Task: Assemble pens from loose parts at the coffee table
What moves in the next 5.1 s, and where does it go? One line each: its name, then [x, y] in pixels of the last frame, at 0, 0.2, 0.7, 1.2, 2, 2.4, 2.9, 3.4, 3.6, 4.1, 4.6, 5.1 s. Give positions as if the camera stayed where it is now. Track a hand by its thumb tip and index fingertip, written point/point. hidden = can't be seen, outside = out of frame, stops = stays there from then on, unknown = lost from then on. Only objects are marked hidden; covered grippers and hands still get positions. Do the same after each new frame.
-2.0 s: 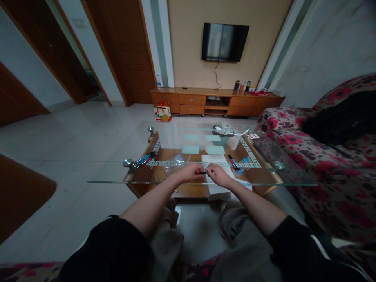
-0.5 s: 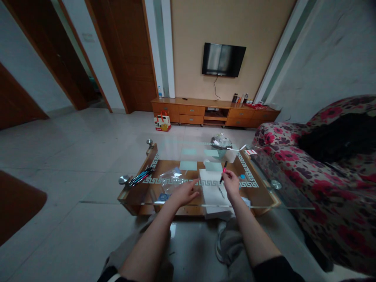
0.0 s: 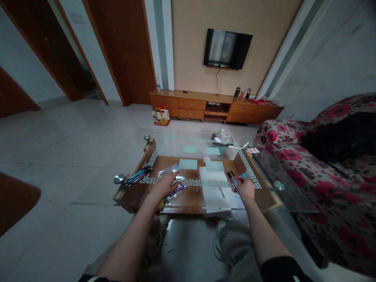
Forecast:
red pen with black cap: [240, 179] [239, 180] [240, 180] [231, 179] [235, 182] stops
blue pen barrel: hidden hidden hidden hidden hidden hidden hidden hidden hidden [183, 181] [191, 192] [190, 192]
black pen grip section: hidden hidden hidden hidden hidden hidden hidden hidden hidden [189, 181] [195, 192] [195, 192]
thin pen refill: [222, 191] [222, 191] [222, 191] [222, 191] hidden hidden hidden hidden hidden [208, 186] [199, 191] hidden
left hand: [179, 182]/[181, 172] [177, 182]/[179, 173] [171, 178]/[172, 171] [146, 177]/[142, 169] [146, 179]/[144, 171] [147, 178]/[142, 173] [146, 178]/[143, 170] [145, 178]/[145, 171] [145, 177]/[145, 171] [179, 186]/[186, 182] [189, 194]/[190, 192] [190, 194]/[188, 193]
right hand: [241, 181]/[239, 180] [239, 182]/[238, 181] [239, 180]/[239, 180] [228, 180]/[227, 178] [219, 182]/[217, 181] [219, 184]/[216, 183] [218, 184]/[215, 184] [217, 185]/[215, 184] [217, 185]/[215, 185] [211, 184]/[209, 184] [202, 187]/[200, 196] [199, 188]/[198, 197]

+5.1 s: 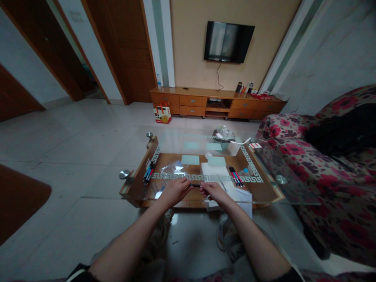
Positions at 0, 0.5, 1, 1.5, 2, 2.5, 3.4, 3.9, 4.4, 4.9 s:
right hand: [201, 182]/[200, 191] [201, 183]/[200, 189] [201, 184]/[201, 191] [202, 184]/[202, 192] [201, 186]/[200, 185] [202, 180]/[203, 190] [202, 182]/[203, 190] [203, 182]/[202, 187] [208, 178]/[207, 184] [206, 182]/[206, 185]

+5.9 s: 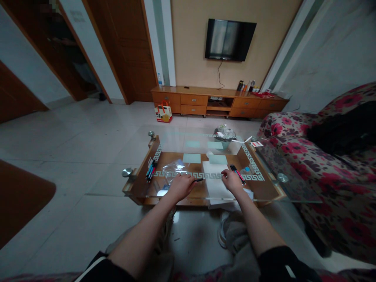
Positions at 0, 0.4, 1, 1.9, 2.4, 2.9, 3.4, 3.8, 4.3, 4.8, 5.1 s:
black pen cap: hidden hidden hidden hidden hidden hidden hidden [206, 176] [228, 168] [220, 174] [220, 174]
left hand: [196, 183]/[194, 183] [196, 183]/[193, 183] [197, 183]/[196, 182] [199, 185]/[201, 183] [200, 185]/[202, 181] [199, 184]/[202, 181] [198, 184]/[198, 183] [197, 183]/[196, 182] stops
right hand: [225, 176]/[222, 174] [224, 177]/[221, 174] [212, 173]/[210, 176] [202, 178]/[203, 188] [202, 179]/[201, 187] [202, 180]/[203, 188] [203, 182]/[202, 184] [206, 178]/[205, 176] [223, 168]/[222, 166] [220, 176]/[217, 172] [221, 176]/[218, 173]

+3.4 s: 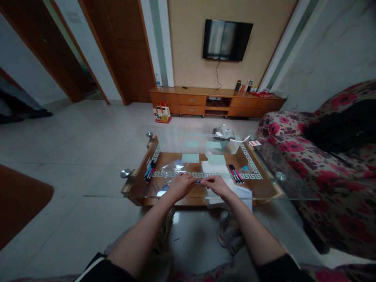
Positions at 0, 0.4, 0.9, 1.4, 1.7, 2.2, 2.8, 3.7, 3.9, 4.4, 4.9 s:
black pen cap: hidden [205, 176] [226, 168] [219, 173] stops
right hand: [201, 182]/[201, 183] [204, 177]/[203, 176] [222, 167]/[221, 165] [219, 175]/[216, 172] [220, 176]/[217, 173] [219, 176]/[216, 172] [215, 171]/[214, 166] [201, 179]/[201, 189] [201, 181]/[201, 189] [201, 184]/[202, 188] [204, 176]/[203, 188]

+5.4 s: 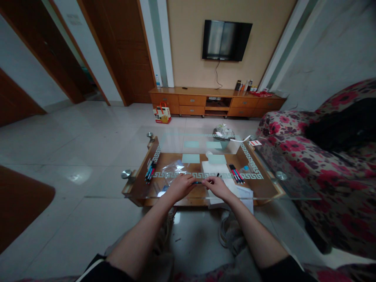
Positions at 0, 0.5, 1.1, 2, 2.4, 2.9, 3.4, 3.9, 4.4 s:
black pen grip section: [200, 183] [200, 182] [200, 182] [202, 179] [205, 176] [214, 169] [215, 173] stops
right hand: [203, 181]/[203, 185] [203, 178]/[203, 181] [204, 181]/[203, 182] [205, 177]/[205, 177] [209, 172]/[208, 174] [219, 167]/[218, 167] [218, 172]/[216, 171] stops

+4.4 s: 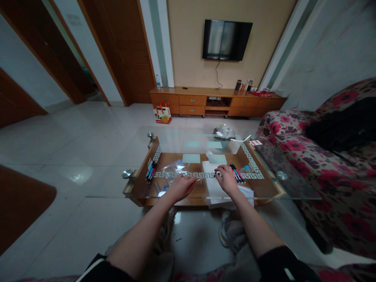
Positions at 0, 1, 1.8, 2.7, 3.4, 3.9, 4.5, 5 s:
right hand: [217, 174]/[215, 171] [207, 182]/[204, 176] [210, 179]/[207, 177] [213, 177]/[213, 177] [212, 177]/[212, 178] [210, 173]/[209, 174] [207, 176]/[206, 174] [208, 179]/[207, 180]

